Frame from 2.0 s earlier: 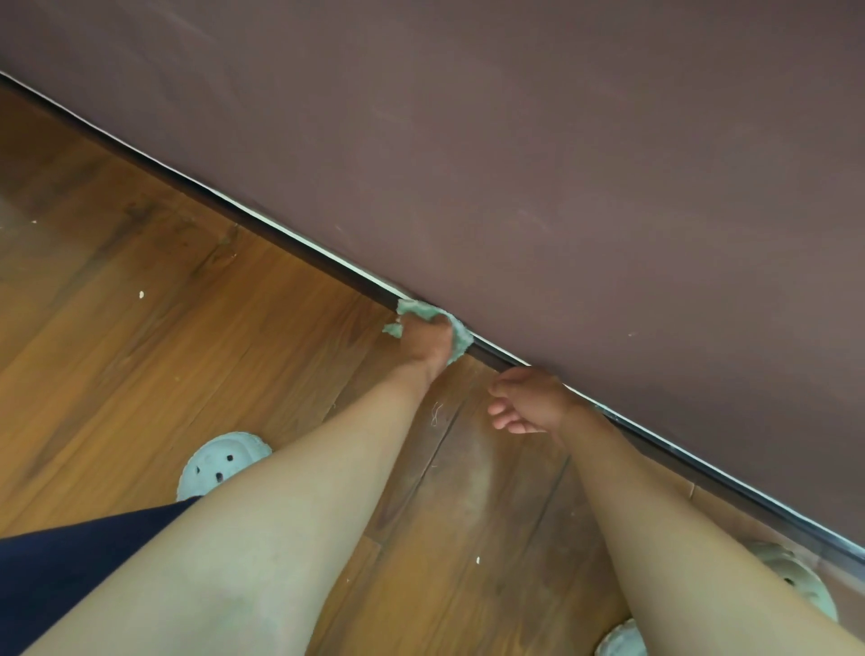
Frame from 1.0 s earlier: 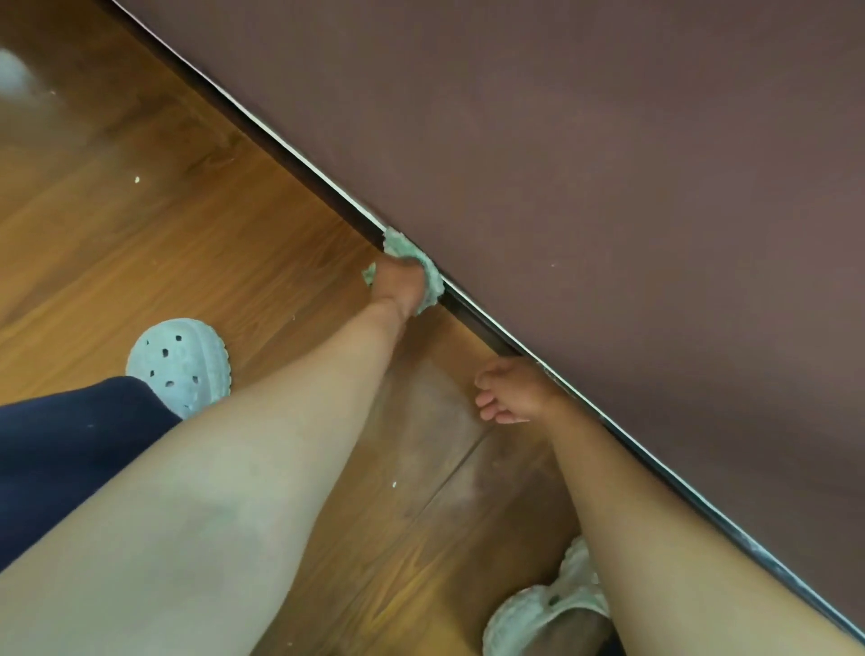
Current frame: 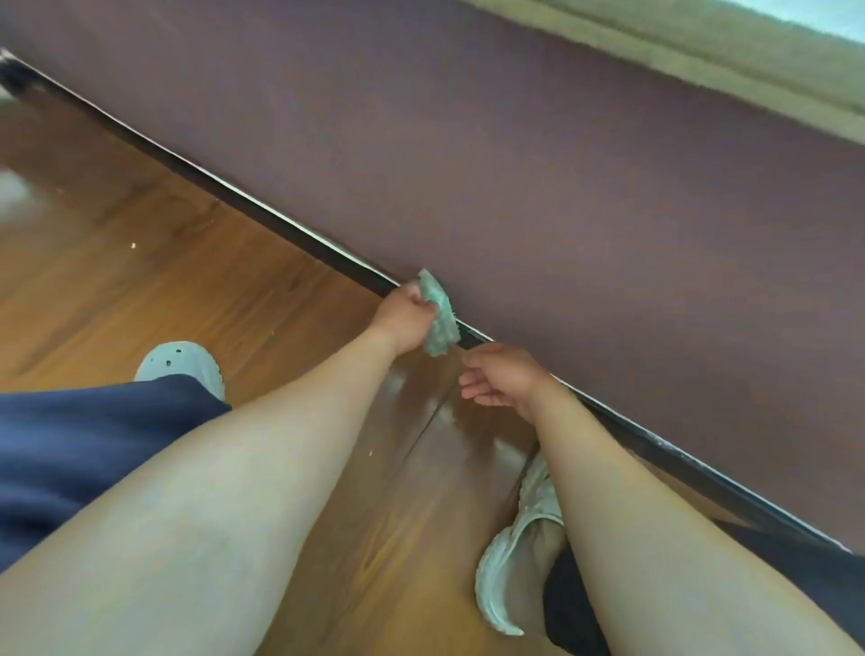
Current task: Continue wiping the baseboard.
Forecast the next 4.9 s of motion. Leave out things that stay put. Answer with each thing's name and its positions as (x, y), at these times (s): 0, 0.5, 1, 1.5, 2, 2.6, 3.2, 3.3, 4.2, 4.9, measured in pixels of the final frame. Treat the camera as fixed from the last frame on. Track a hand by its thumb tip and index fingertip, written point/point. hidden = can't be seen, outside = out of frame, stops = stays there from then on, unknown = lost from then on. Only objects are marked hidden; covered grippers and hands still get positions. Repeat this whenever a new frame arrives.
light green cleaning cloth: (439, 314) (447, 336) (443, 316) (467, 333) (494, 354) (498, 354) (494, 351) (500, 353) (541, 382) (515, 370)
left hand: (431, 305)/(432, 310) (435, 329)/(441, 324) (436, 307)/(436, 299) (479, 330)/(470, 337) (509, 353)/(498, 355) (510, 346)/(503, 350) (504, 358)/(488, 348) (503, 355)/(500, 347) (542, 379)/(543, 376) (515, 358)/(507, 354)
right hand: (465, 359)/(462, 361) (460, 376)/(458, 377) (492, 399)/(490, 401) (497, 400)/(496, 404) (525, 379)/(515, 385) (575, 397)/(568, 405) (567, 404)/(560, 412) (564, 405)/(557, 412) (571, 423)/(565, 425) (573, 429)/(564, 434)

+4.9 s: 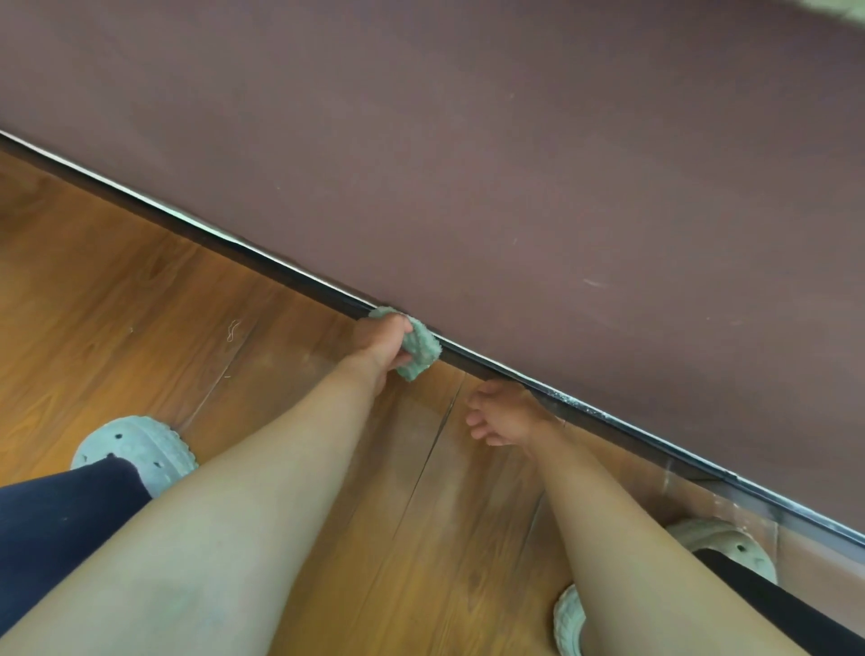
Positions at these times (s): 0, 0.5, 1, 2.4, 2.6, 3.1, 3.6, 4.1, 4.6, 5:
light green cleaning cloth: (414, 341) (418, 344) (462, 362) (473, 366) (472, 367) (467, 363) (467, 368) (515, 390) (536, 400) (452, 356)
left hand: (410, 328)/(405, 324) (409, 328)/(413, 334) (453, 352)/(458, 354) (466, 359)/(461, 358) (463, 359)/(467, 356) (459, 351)/(438, 354) (450, 356)/(437, 354) (499, 387)/(500, 382) (527, 393)/(517, 385) (449, 353)/(436, 343)
right hand: (473, 398)/(466, 404) (452, 387)/(445, 399) (466, 400)/(457, 407) (515, 420)/(507, 420) (535, 418)/(528, 420) (532, 422)/(525, 417) (550, 436)/(542, 436) (559, 432)/(550, 425) (541, 448)/(534, 454) (527, 448)/(521, 447)

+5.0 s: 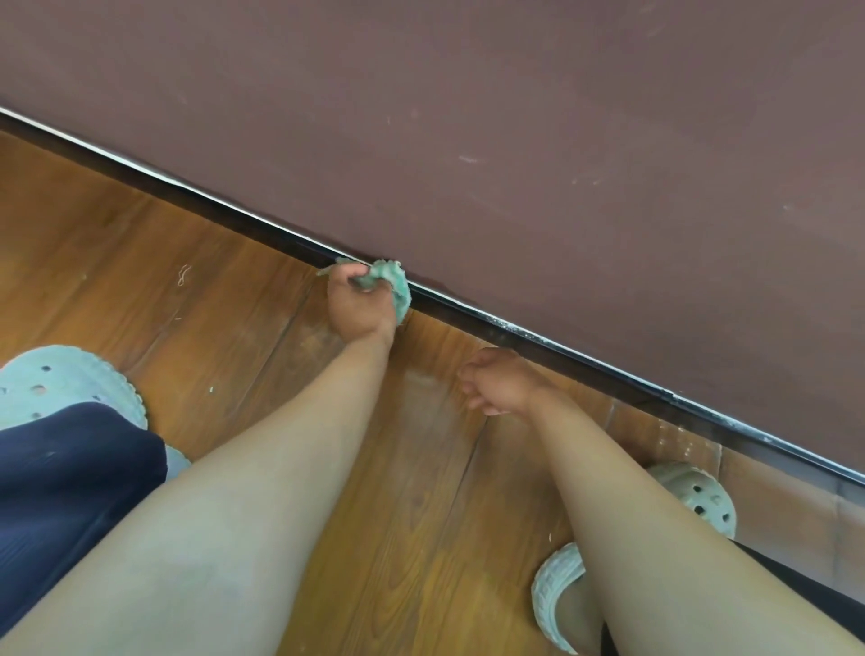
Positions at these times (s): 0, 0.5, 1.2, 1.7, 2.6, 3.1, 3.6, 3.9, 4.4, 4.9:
light green cleaning cloth: (388, 284) (411, 292) (442, 300) (451, 317) (423, 322) (487, 355) (460, 358) (469, 382) (464, 434) (508, 407)
left hand: (386, 281)/(370, 270) (416, 300)/(416, 295) (443, 312)/(451, 308) (449, 360)/(463, 352) (429, 362)/(441, 334) (486, 396)/(494, 389) (442, 330)/(440, 328) (447, 344)/(467, 339) (444, 411)/(433, 374) (495, 376)/(470, 328)
right hand: (461, 369)/(458, 370) (468, 369)/(465, 372) (484, 372)/(483, 380) (493, 376)/(489, 383) (503, 390)/(503, 389) (503, 388)/(503, 397) (522, 376)/(517, 374) (508, 388)/(499, 323) (526, 427)/(522, 409) (533, 451)/(523, 426)

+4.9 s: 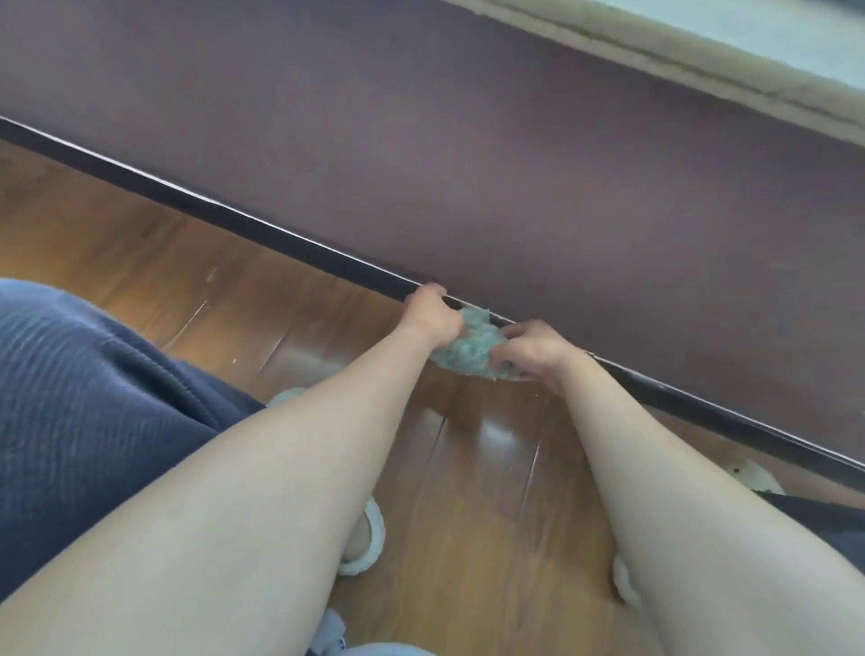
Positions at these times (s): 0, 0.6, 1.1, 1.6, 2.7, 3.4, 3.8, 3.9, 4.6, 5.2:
light green cleaning cloth: (474, 345) (455, 321) (483, 335) (466, 323) (473, 328) (484, 328) (489, 333) (494, 333) (528, 344) (527, 345)
left hand: (465, 325)/(447, 297) (440, 305)/(436, 294) (474, 316)/(457, 326) (450, 304)/(442, 308) (462, 312)/(459, 315) (478, 312)/(473, 311) (478, 317)/(475, 317) (481, 316)/(480, 318) (525, 343)/(523, 331) (518, 333)/(515, 324)
right hand: (492, 367)/(485, 355) (495, 326)/(488, 333) (509, 349)/(504, 351) (525, 356)/(524, 356) (548, 378)/(544, 380) (555, 367)/(550, 370) (565, 372)/(558, 378) (573, 370)/(563, 377) (568, 368)/(554, 369) (573, 371)/(563, 375)

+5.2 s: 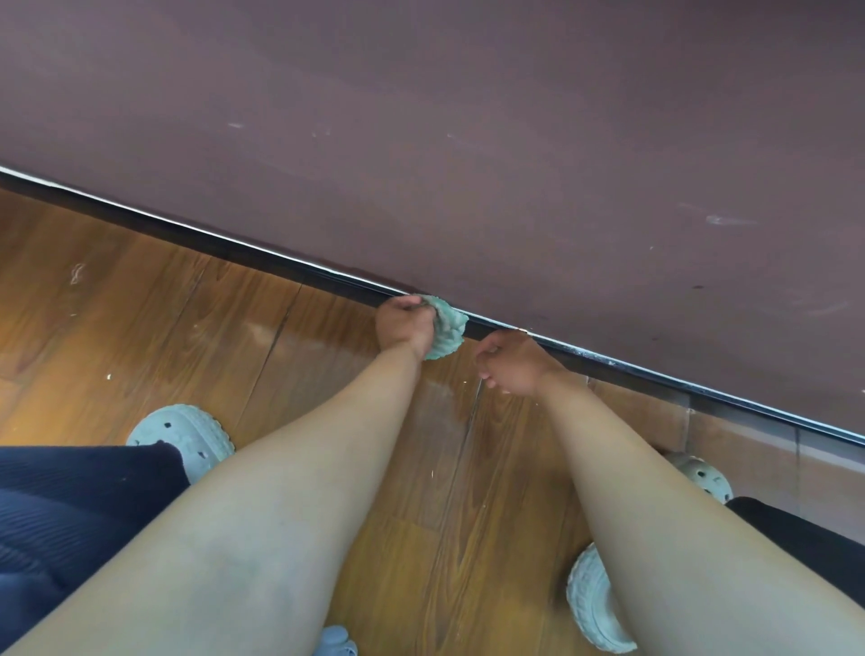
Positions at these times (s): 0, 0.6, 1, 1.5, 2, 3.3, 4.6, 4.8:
light green cleaning cloth: (443, 326) (437, 322) (459, 328) (456, 330) (489, 344) (490, 361) (469, 329) (469, 337)
left hand: (433, 312)/(426, 302) (421, 298)/(412, 295) (450, 315)/(448, 310) (447, 325)/(450, 325) (476, 340)/(486, 335) (466, 324)/(464, 346) (460, 327)/(457, 329) (482, 347)/(478, 344)
right hand: (488, 361)/(473, 368) (503, 362)/(491, 369) (482, 358)/(473, 361) (489, 371)/(484, 376) (512, 381)/(510, 386) (543, 386)/(534, 371) (555, 389)/(553, 390) (552, 398)/(558, 401)

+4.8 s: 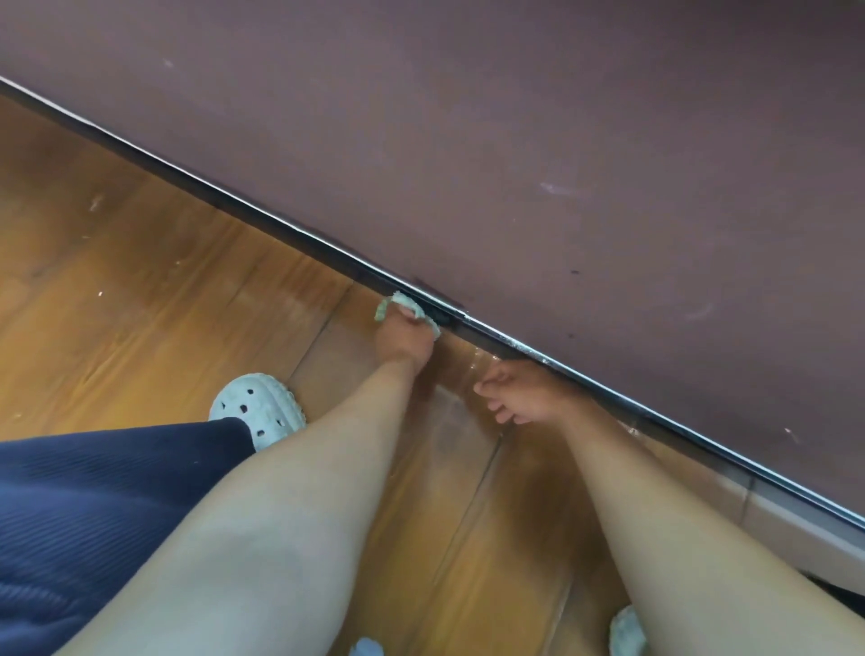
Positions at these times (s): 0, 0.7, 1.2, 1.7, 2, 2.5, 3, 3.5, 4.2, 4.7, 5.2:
light green cleaning cloth: (408, 310) (457, 349) (454, 346) (482, 359) (481, 361) (451, 346) (471, 332) (482, 334) (483, 346) (497, 350) (540, 369)
left hand: (419, 321)/(417, 319) (472, 386)/(471, 382) (473, 386)/(474, 373) (491, 398)/(490, 384) (488, 399)/(491, 374) (432, 337)/(428, 330) (474, 339)/(468, 323) (481, 340)/(469, 323) (465, 326)/(467, 326) (479, 338)/(485, 327) (548, 351)/(528, 350)
right hand: (471, 382)/(478, 386) (502, 403)/(510, 408) (516, 412)/(518, 416) (524, 414)/(522, 419) (517, 414)/(519, 416) (527, 400)/(527, 406) (522, 403)/(522, 408) (546, 401)/(539, 407) (558, 407)/(548, 412) (545, 390)/(541, 403) (555, 410)/(548, 418)

